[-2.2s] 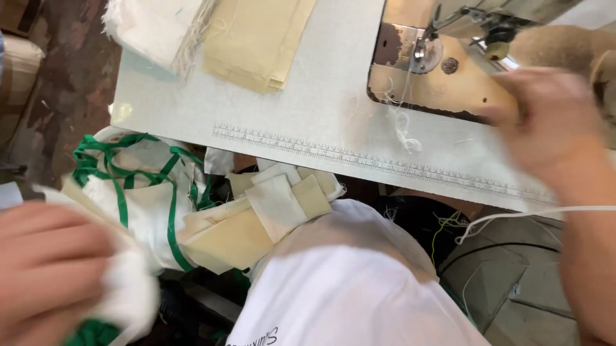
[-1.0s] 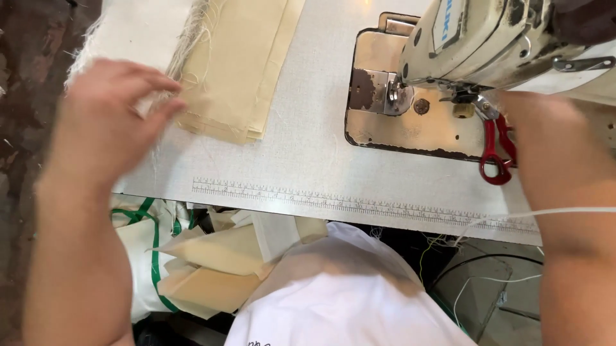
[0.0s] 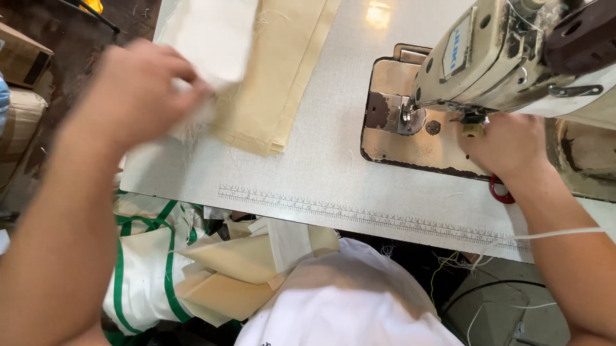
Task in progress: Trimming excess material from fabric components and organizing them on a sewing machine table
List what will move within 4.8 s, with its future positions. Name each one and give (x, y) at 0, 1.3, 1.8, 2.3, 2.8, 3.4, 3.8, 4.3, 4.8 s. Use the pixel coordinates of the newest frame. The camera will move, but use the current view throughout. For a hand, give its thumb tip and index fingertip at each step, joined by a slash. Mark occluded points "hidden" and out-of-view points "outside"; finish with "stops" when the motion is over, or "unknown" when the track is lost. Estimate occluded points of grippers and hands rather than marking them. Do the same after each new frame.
long white fabric strip: (210, 48) (247, 209) (339, 151) (364, 141) (373, 145) (369, 148) (373, 147) (395, 146) (400, 143)
beige fabric strip: (274, 67) (274, 67) (274, 67) (274, 67) (274, 67) (276, 78) (284, 63) (350, 169) (356, 166)
left hand: (212, 89)/(204, 94) (153, 114)/(155, 38) (388, 94)/(373, 56) (334, 212)/(327, 156) (284, 150)/(280, 127) (273, 139)/(263, 128) (294, 106)/(285, 107) (349, 89)/(345, 74) (377, 75)/(374, 64)
right hand: (466, 130)/(497, 152) (360, 250)/(356, 252) (412, 222)/(408, 210) (365, 223)/(364, 186) (371, 227)/(372, 191) (369, 229)/(372, 190) (372, 226)/(378, 185) (377, 208)/(371, 208) (387, 216)/(380, 214)

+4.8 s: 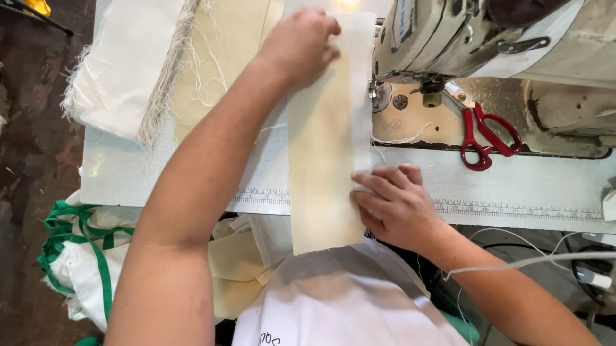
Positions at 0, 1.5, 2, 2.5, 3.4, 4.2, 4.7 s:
long white fabric strip: (362, 120) (334, 125) (331, 124) (330, 122) (315, 162) (313, 177) (202, 178)
beige fabric strip: (323, 149) (330, 127) (327, 124) (327, 123) (297, 163) (301, 180) (181, 182)
left hand: (337, 52)/(332, 41) (330, 38)/(326, 42) unknown
right hand: (360, 197)/(353, 196) (363, 206)/(355, 201) (364, 198)/(353, 198) (362, 202)/(353, 196) (396, 183)/(370, 163) (405, 203)/(383, 186) (283, 208)/(258, 193)

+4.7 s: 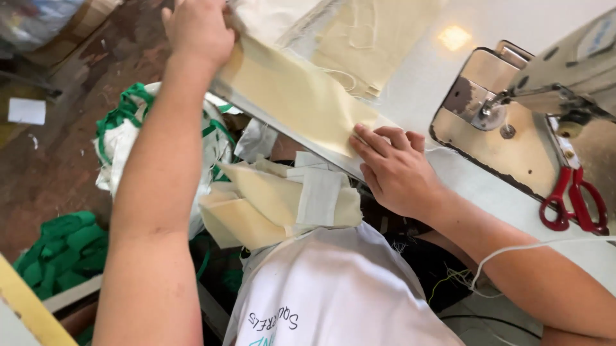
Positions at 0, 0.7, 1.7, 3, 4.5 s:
long white fabric strip: (303, 108) (301, 118) (374, 140) (397, 81) (404, 83)
beige fabric strip: (294, 98) (290, 109) (363, 128) (409, 92) (414, 92)
left hand: (231, 32)/(227, 23) (301, 120)/(289, 94) (423, 162)/(431, 144) (464, 138)/(478, 119) (464, 140)/(473, 115)
right hand: (365, 165)/(351, 141) (405, 164)/(389, 145) (437, 195)/(443, 184) (475, 145)/(480, 129) (466, 168)/(468, 147)

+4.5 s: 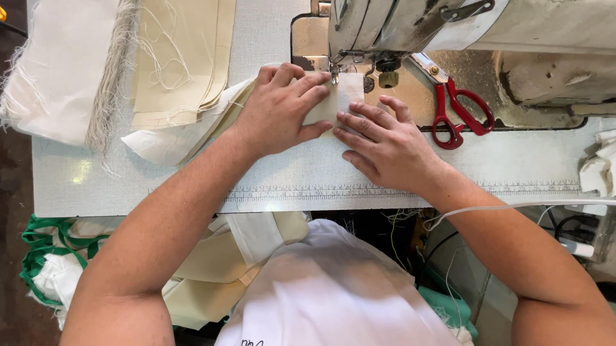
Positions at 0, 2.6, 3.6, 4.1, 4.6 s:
red-handled scissors: (446, 93) (446, 93) (399, 167) (359, 154) (331, 177)
long white fabric strip: (236, 106) (265, 119) (266, 178) (268, 175) (267, 171)
beige fabric strip: (252, 108) (267, 134) (272, 192) (270, 190) (269, 183)
left hand: (330, 122)/(326, 92) (308, 63)/(282, 18) (282, 134)/(267, 108) (264, 98)/(252, 87) (268, 43)/(271, 49)
right hand: (343, 152)/(334, 131) (570, 104)/(567, 97) (412, 179)/(412, 203) (359, 175)/(368, 193) (331, 212)/(364, 206)

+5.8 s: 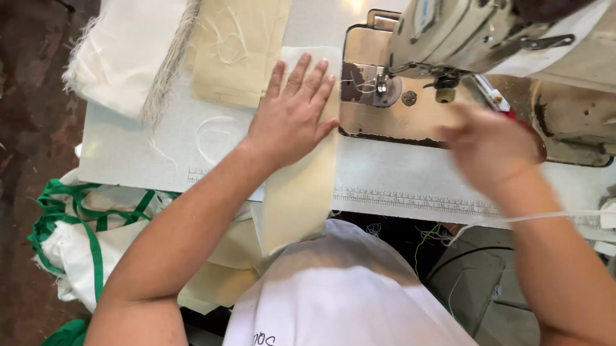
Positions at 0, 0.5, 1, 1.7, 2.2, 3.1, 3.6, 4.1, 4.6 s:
long white fabric strip: (303, 144) (318, 99) (322, 95) (326, 104) (328, 96) stops
beige fabric strip: (302, 161) (316, 114) (321, 106) (324, 114) (328, 107) stops
small white hemmed fabric piece: hidden hidden hidden hidden hidden outside outside outside (333, 208)
left hand: (342, 125)/(333, 80) (363, 62)/(354, 22) (324, 100)/(327, 65) (361, 124)/(356, 72) (319, 165)/(311, 122) (356, 200)/(358, 173) (369, 210)/(375, 190) (494, 232)/(523, 178) (320, 161)/(323, 156)
right hand: (433, 130)/(449, 104) (394, 104)/(420, 102) (432, 106)/(464, 106) (479, 136)/(476, 130) (412, 99)/(408, 100) outside outside outside (373, 207)/(359, 167)

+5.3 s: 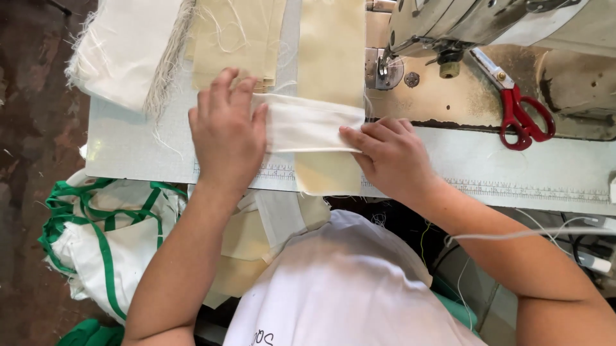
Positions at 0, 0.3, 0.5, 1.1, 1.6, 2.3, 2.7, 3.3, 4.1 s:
long white fabric strip: (330, 77) (330, 77) (330, 77) (330, 77) (330, 77) (357, 55) (357, 50) (358, 48) (364, 43)
beige fabric strip: (330, 86) (330, 86) (330, 86) (330, 86) (330, 86) (356, 65) (356, 58) (357, 55) (363, 49)
small white hemmed fabric piece: (303, 125) (311, 123) (312, 126) (313, 116) (312, 117) (333, 92) (330, 80) (330, 81) (335, 80)
left hand: (267, 97)/(262, 72) (341, 105)/(336, 91) (336, 105)/(333, 105) (332, 88)/(347, 77) (343, 92)/(350, 73) (372, 67)/(380, 40) (376, 78)/(378, 49) (373, 108)/(372, 98) (373, 134)/(373, 116)
right hand: (357, 142)/(345, 129) (365, 136)/(362, 142) (369, 133)/(365, 137) (368, 135)/(363, 138) (362, 140)/(361, 141) (379, 117)/(385, 119) (384, 113)/(384, 112) (411, 111)/(414, 92) (393, 157)/(378, 144)

